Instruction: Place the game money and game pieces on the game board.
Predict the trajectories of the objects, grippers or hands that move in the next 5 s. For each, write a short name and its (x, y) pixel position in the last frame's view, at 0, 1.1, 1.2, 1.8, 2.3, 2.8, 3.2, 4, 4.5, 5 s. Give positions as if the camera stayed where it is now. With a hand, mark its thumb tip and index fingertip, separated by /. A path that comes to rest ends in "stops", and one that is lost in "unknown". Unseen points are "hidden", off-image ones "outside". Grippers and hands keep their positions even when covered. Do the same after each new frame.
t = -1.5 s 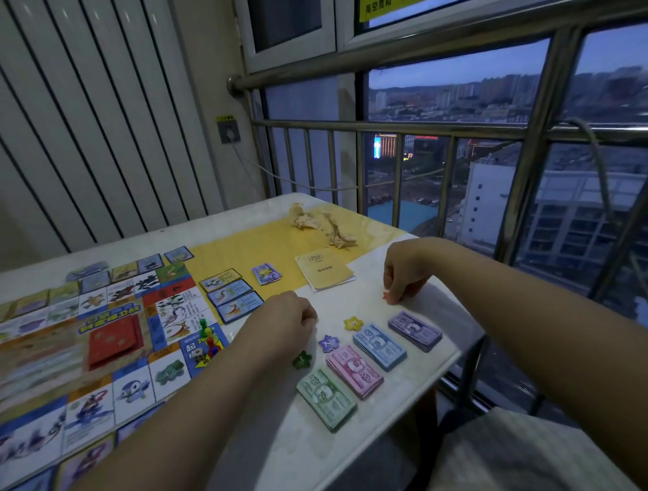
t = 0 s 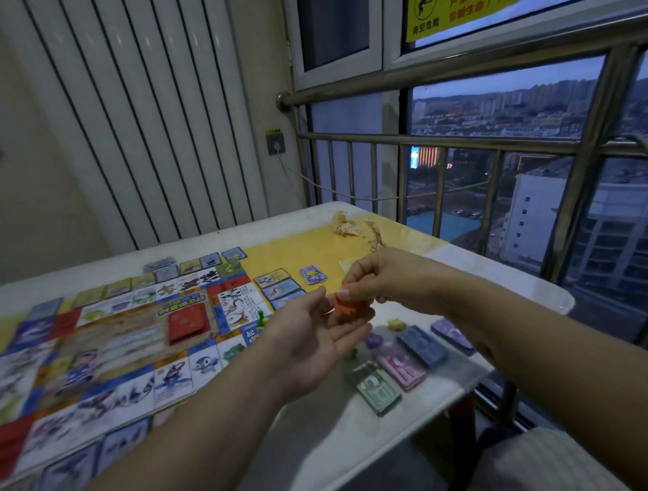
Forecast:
orange star token: (347, 304) outside outside outside stops
orange star token: hidden outside outside (87, 417) (273, 269) (297, 272) (312, 274) stops
orange star token: hidden hidden hidden hidden hidden hidden (146, 297) (158, 260) stops
left hand: (329, 288)/(364, 297) outside outside (83, 428)/(101, 425) (203, 309)/(221, 306) (197, 292)/(213, 287) (99, 304)/(123, 290) outside outside outside
right hand: (336, 295)/(344, 296) outside outside (47, 439)/(68, 413) (266, 267)/(268, 266) (240, 253)/(243, 263) (118, 299)/(119, 307) (129, 255)/(138, 259) outside outside

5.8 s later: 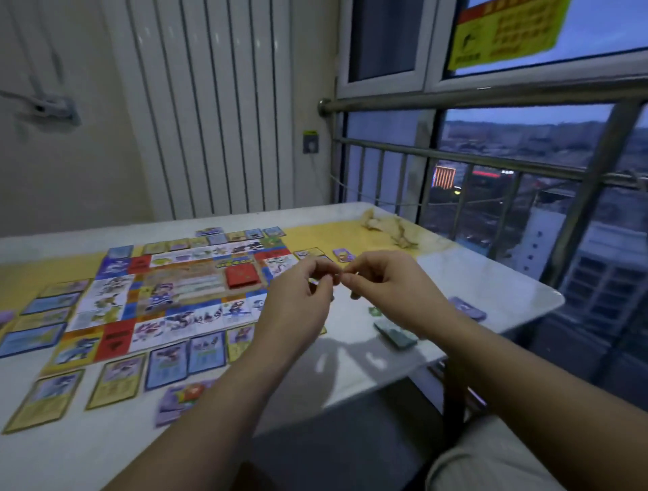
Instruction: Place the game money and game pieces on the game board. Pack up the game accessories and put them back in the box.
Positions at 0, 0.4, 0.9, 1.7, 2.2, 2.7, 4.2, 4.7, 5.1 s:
yellow rule booklet: (390, 258) (390, 258) (386, 256) (379, 242) (318, 216) (23, 266) outside outside outside
left hand: (329, 274)/(346, 272) (369, 290)/(377, 287) (364, 284)/(365, 283) (360, 281)/(363, 285) (287, 208)/(306, 218) outside outside outside outside
right hand: (340, 275)/(337, 280) (423, 279)/(416, 280) (388, 259)/(402, 263) (382, 264)/(389, 255) (319, 227)/(312, 219) (17, 284)/outside outside outside outside

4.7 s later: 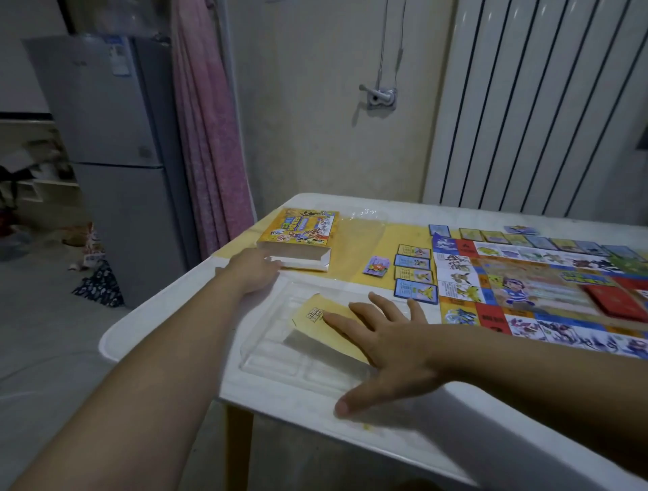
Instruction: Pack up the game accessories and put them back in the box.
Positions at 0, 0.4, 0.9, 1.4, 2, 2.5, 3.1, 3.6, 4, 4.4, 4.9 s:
yellow rule booklet: (332, 326) (332, 324) (345, 325) (345, 325) (346, 325) (337, 323) (358, 294) (338, 291) (334, 291) stops
clear plastic tray: (319, 349) (321, 353) (333, 349) (333, 349) (333, 349) (332, 351) (354, 319) (352, 315) (334, 320) (335, 323) (335, 334)
yellow game box: (298, 236) (282, 241) (252, 264) (255, 254) (252, 247) (243, 246) (268, 273) (256, 279) (247, 289) (240, 288) (244, 291)
left hand: (278, 261)/(269, 258) (243, 255)/(249, 266) (193, 279)/(196, 279) (206, 270)/(194, 231) (209, 266)/(207, 225) (198, 272)/(195, 232) (253, 312)/(259, 272) (261, 326)/(247, 266) (284, 336)/(275, 269) (277, 338)/(269, 276) (284, 340)/(277, 283)
right hand: (338, 405)/(322, 307) (335, 405)/(326, 294) (293, 267)/(319, 255) (302, 239)/(305, 240) (305, 320)/(315, 270) (341, 397)/(314, 299) (368, 369)/(336, 281) (333, 349)/(327, 281) (306, 355)/(315, 287) (303, 349)/(303, 277) (347, 368)/(324, 295)

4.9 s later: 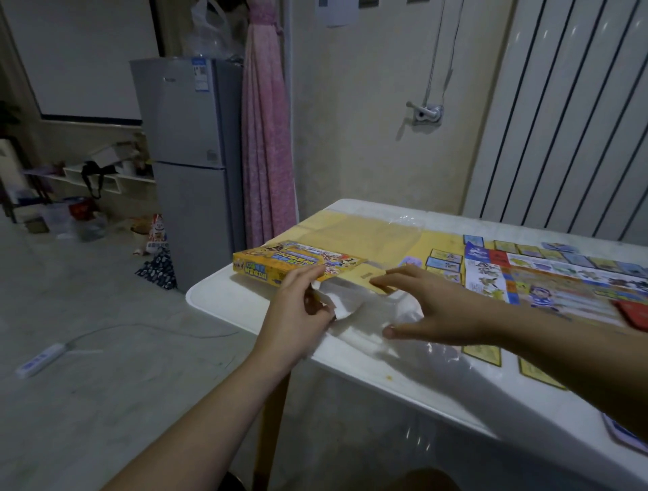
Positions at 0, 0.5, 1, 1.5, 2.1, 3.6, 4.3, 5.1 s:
yellow rule booklet: (369, 277) (364, 267) (352, 274) hidden hidden hidden hidden hidden
clear plastic tray: (370, 307) (364, 285) (357, 290) (355, 286) (347, 282) hidden hidden hidden
yellow game box: (299, 266) (311, 263) (321, 266) (327, 268) (340, 271) (347, 250) (346, 260) (349, 266)
left hand: (327, 307)/(326, 262) (328, 304)/(333, 259) (325, 308)/(329, 259) (328, 309)/(330, 262) (327, 309)/(330, 259) (286, 234)/(299, 243) (302, 257)/(309, 242) (301, 260)/(309, 252)
right hand: (378, 329)/(364, 273) (383, 291)/(373, 261) (365, 300)/(365, 278) (360, 306)/(355, 272) (356, 282)/(364, 248) (383, 244)/(379, 233) (387, 256)/(372, 247) (382, 260)/(368, 247)

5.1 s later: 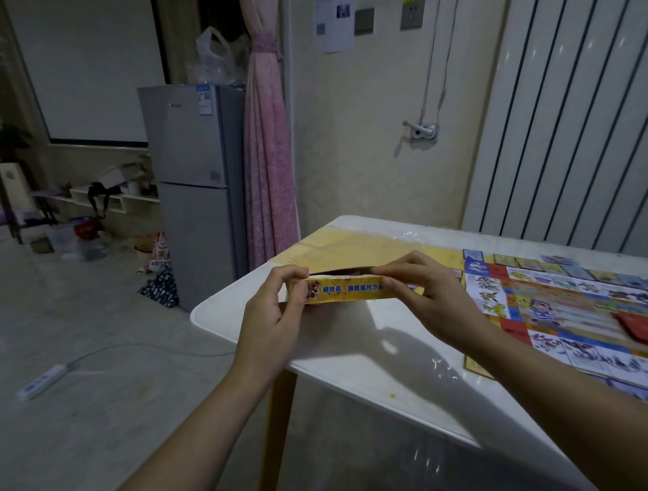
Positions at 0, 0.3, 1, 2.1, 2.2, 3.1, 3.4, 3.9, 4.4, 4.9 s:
yellow game box: (349, 284) (346, 287) (332, 289) outside outside outside outside outside outside outside
left hand: (303, 279)/(311, 271) (299, 281)/(311, 275) (318, 300)/(323, 296) (608, 232)/(621, 219) outside outside outside outside outside outside
right hand: (381, 278)/(368, 266) (379, 278)/(386, 257) (372, 291)/(368, 286) outside outside unknown

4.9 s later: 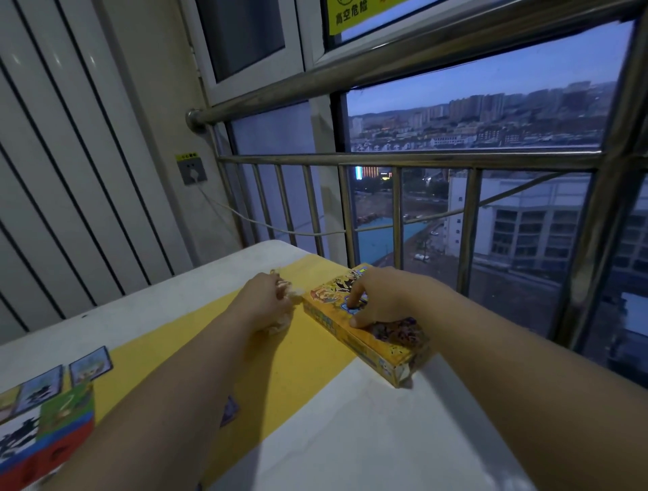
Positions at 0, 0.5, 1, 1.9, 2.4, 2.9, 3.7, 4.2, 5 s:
yellow game box: (369, 322) (407, 312) (407, 312) hidden hidden hidden hidden hidden hidden
crumpled tissue strip: (282, 312) (160, 334) hidden hidden hidden hidden hidden hidden hidden
crumpled tissue wad: (285, 291) (151, 286) hidden hidden hidden hidden hidden hidden hidden
left hand: (292, 295)/(284, 289) (163, 285)/(152, 290) unknown
right hand: (346, 318)/(344, 300) (269, 320)/(270, 279) unknown

